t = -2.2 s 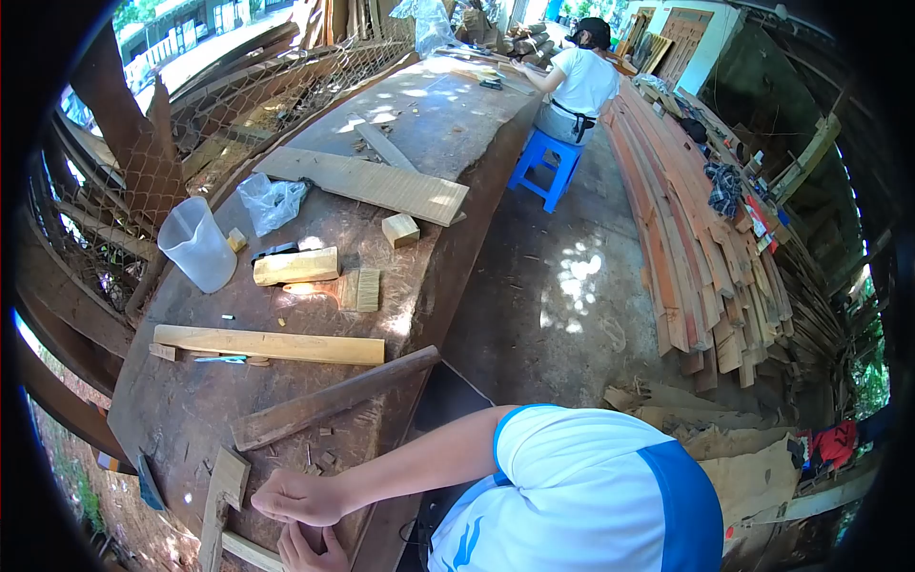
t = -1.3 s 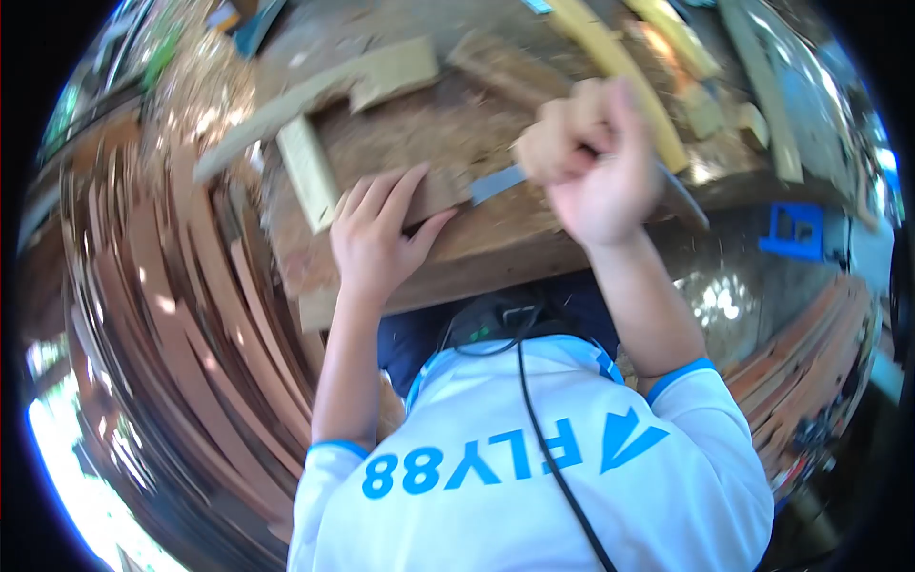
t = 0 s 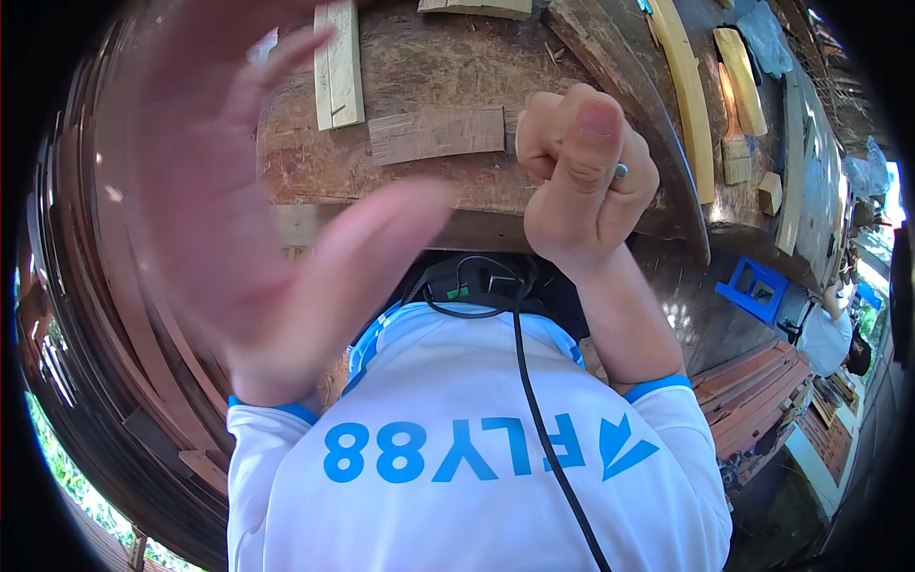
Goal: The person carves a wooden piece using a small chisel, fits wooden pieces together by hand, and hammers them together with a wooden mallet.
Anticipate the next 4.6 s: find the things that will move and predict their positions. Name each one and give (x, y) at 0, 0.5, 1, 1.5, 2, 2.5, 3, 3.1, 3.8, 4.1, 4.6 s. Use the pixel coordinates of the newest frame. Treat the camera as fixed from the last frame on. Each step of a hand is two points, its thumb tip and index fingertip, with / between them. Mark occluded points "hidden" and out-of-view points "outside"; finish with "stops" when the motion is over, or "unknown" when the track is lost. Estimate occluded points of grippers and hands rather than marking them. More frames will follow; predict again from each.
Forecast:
small metal chisel: (608, 169) (611, 163) (622, 169) (617, 157) (567, 130) (506, 123) (484, 124) (510, 127) (529, 113) (539, 104) (531, 108)
long dark wooden mallet stick: (636, 100) (636, 100) (636, 100) (636, 100) (636, 100) (652, 101) (715, 129) (734, 153) (850, 388) (861, 368) (646, 255)
right hand: (596, 111)/(559, 167) (631, 112)/(591, 172) (649, 119)/(604, 181) (656, 121)/(604, 177) (553, 89)/(540, 34) (628, 94)/(684, 60) (687, 133)/(709, 93) (713, 239)/(780, 98) (779, 450)/(850, 356) unknown

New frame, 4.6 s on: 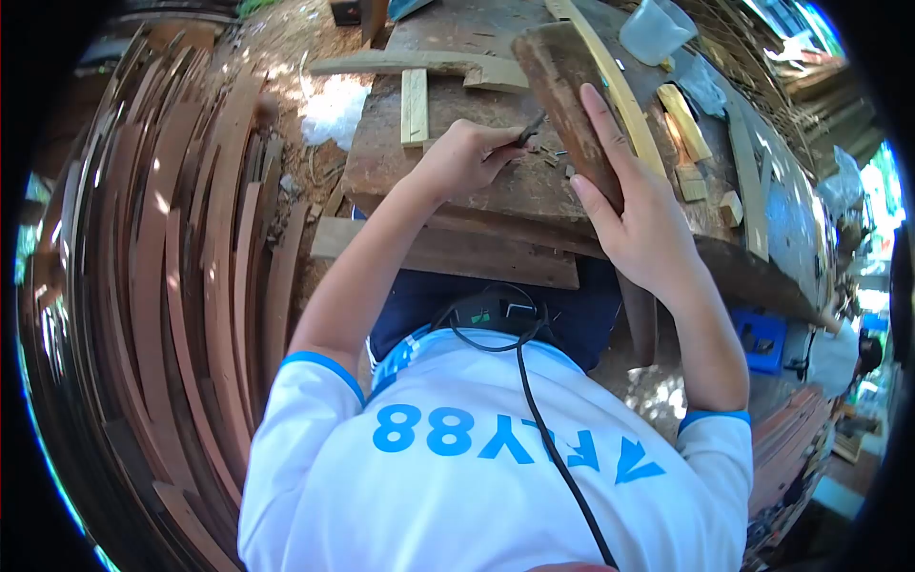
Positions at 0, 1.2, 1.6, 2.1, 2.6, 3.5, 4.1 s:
small metal chisel: (530, 132) hidden (591, 144) (606, 126) (565, 84) (545, 87) (530, 73)
long dark wooden mallet stick: (593, 157) (597, 128) (597, 128) (597, 128) (597, 128) (597, 128) (724, 101)
short brown wooden block: hidden (475, 98) (487, 94) (523, 73) (517, 83) hidden hidden
left hand: (515, 159)/(521, 145) (485, 164)/(498, 133) (495, 171)/(497, 135) (530, 155)/(505, 110) (543, 145)/(531, 100) (553, 98)/(555, 106) (548, 105)/(549, 114)
right hand: (588, 179)/(595, 100) (409, 177)/(432, 187) (562, 130)/(577, 161) (682, 101)/(651, 124) (659, 34)/(627, 73) (611, 53)/(618, 39) (665, 118)/(652, 61)

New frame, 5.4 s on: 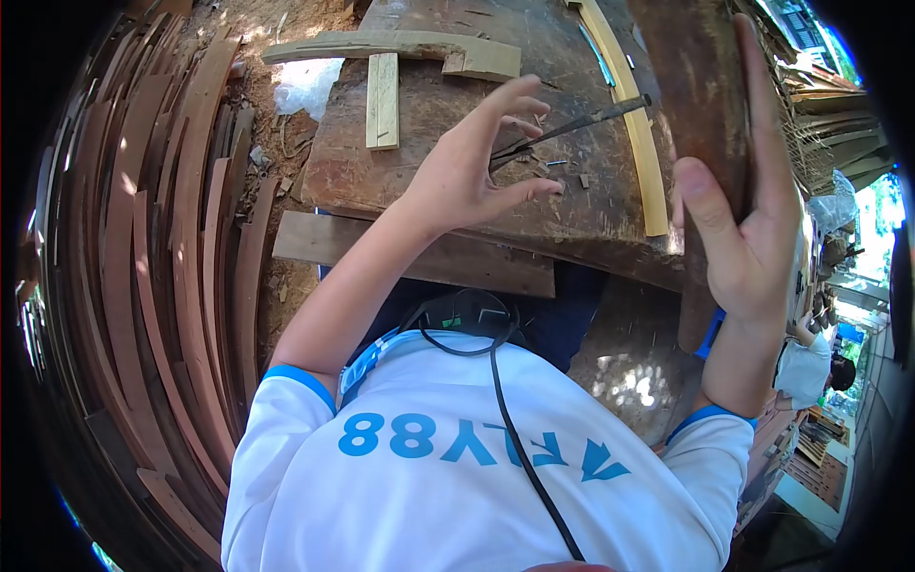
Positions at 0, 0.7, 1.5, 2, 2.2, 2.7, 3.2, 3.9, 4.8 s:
small metal chisel: (575, 124) (577, 111) (502, 211) (576, 132) (562, 123) (544, 120) (521, 124) (524, 158) (545, 127)
long dark wooden mallet stick: (711, 136) (606, 118) (566, 90) stops
short brown wooden block: (503, 154) (497, 140) (488, 111) (507, 139) (510, 138) (514, 141) (514, 141) (511, 129) (516, 139)
left hand: (555, 178)/(548, 108) (524, 151)/(511, 146) (517, 131)/(506, 123) (522, 155)/(514, 141) (523, 157)/(516, 142) (524, 160)/(517, 139) (524, 165)/(514, 142) (516, 153)/(510, 137) (520, 156)/(511, 143)
right hand: (683, 157)/(696, 76) (598, 137)/(604, 83) (536, 219)/(544, 243) (721, 125)/(682, 166) (684, 84)/(660, 133) (641, 41)/(637, 101) (592, 21)/(591, 89) (577, 227)/(567, 239) (661, 67)/(633, 131)

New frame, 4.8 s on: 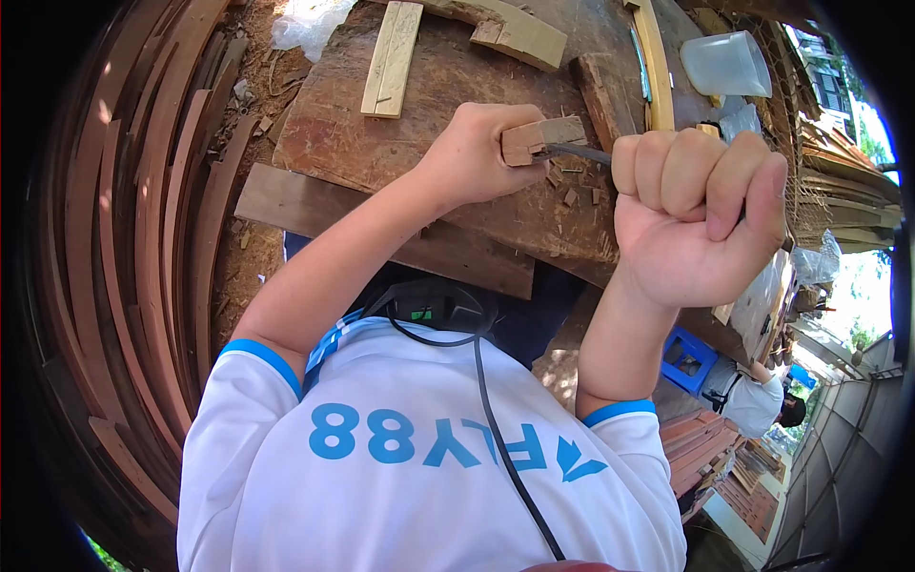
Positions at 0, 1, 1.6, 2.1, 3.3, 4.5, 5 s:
small metal chisel: (603, 157) (661, 151) (573, 102) outside (504, 121) stops
short brown wooden block: (542, 140) hidden hidden (572, 132) (650, 49) (694, 23) (676, 76)
long notched wooden piece with pale crossbar: (443, 7) (443, 7) (443, 7) (443, 7) (532, 2) outside outside
left hand: (541, 161)/(535, 143) (565, 163)/(581, 140) (578, 152)/(575, 159) (535, 61)/(514, 84) (605, 53)/outside (652, 44)/outside (640, 56)/(669, 32)
right hand: (780, 168)/(715, 217) (768, 74)/(666, 127) (602, 156)/(642, 133) (572, 125)/(584, 107) (644, 51)/(639, 33) (665, 45)/(687, 2) (671, 70)/(682, 37)

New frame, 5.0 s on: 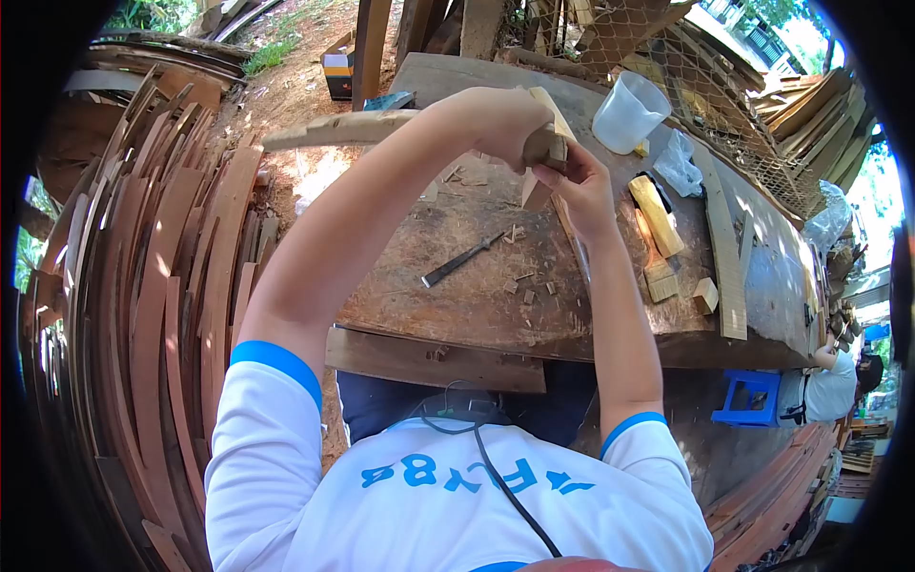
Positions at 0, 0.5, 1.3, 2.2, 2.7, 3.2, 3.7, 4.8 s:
short brown wooden block: (543, 172) (534, 196) (528, 178) (535, 181) (536, 175) (511, 113) (528, 156) (526, 167)
long notched wooden piece with pale crossbar: (415, 129) (428, 133) (429, 132) (433, 128) (446, 129) (420, 99) (418, 113) (426, 119)
left hand: (513, 174)/(530, 140) (519, 192)/(521, 162) (535, 169)/(513, 147) (542, 180)/(536, 148) (554, 164)/(538, 141) (521, 92)/(496, 89) (540, 151)/(522, 115) (519, 169)/(522, 132)
right hand: (533, 171)/(537, 138) (527, 194)/(535, 161) (517, 169)/(531, 131) (526, 170)/(537, 137) (538, 166)/(553, 135) (526, 161)/(556, 134) (526, 162)/(543, 137) (521, 171)/(536, 137)

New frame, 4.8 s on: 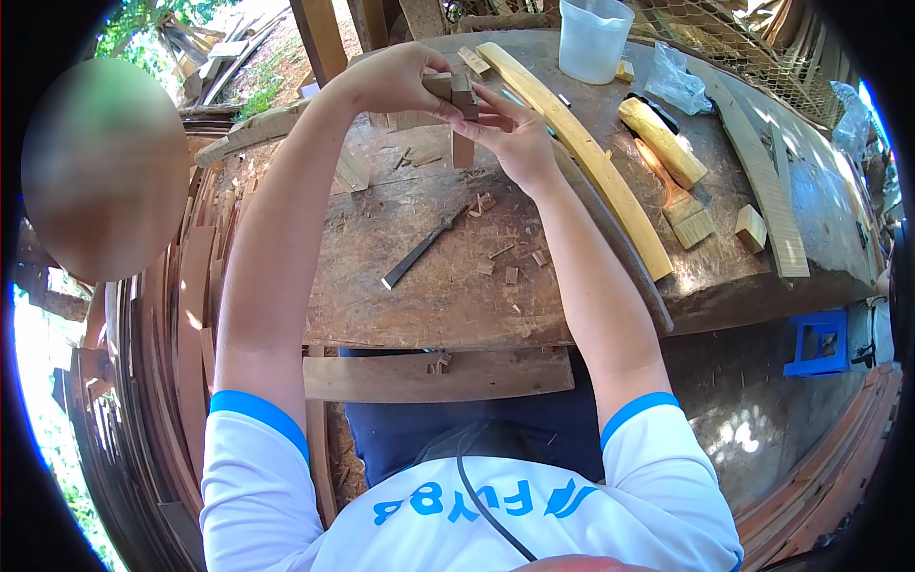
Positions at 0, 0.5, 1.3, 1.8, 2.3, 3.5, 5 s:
short brown wooden block: (463, 122) (461, 122) (457, 116) (434, 153) (415, 202) (421, 195) (317, 276)
long notched wooden piece with pale crossbar: (343, 112) (340, 112) (320, 146) (338, 218) (324, 213) (335, 208) (256, 285)
left hand: (450, 125)/(448, 85) (455, 123)/(443, 83) (439, 142)/(430, 98) (419, 244)/(411, 195) (412, 242)/(387, 179) (417, 233)/(396, 173) (324, 314)/(308, 255)
right hand: (454, 126)/(466, 85) (454, 128)/(466, 83) (448, 134)/(455, 80) (439, 173)/(417, 132) (431, 214)/(413, 193) (433, 198)/(408, 183) (331, 278)/(302, 273)

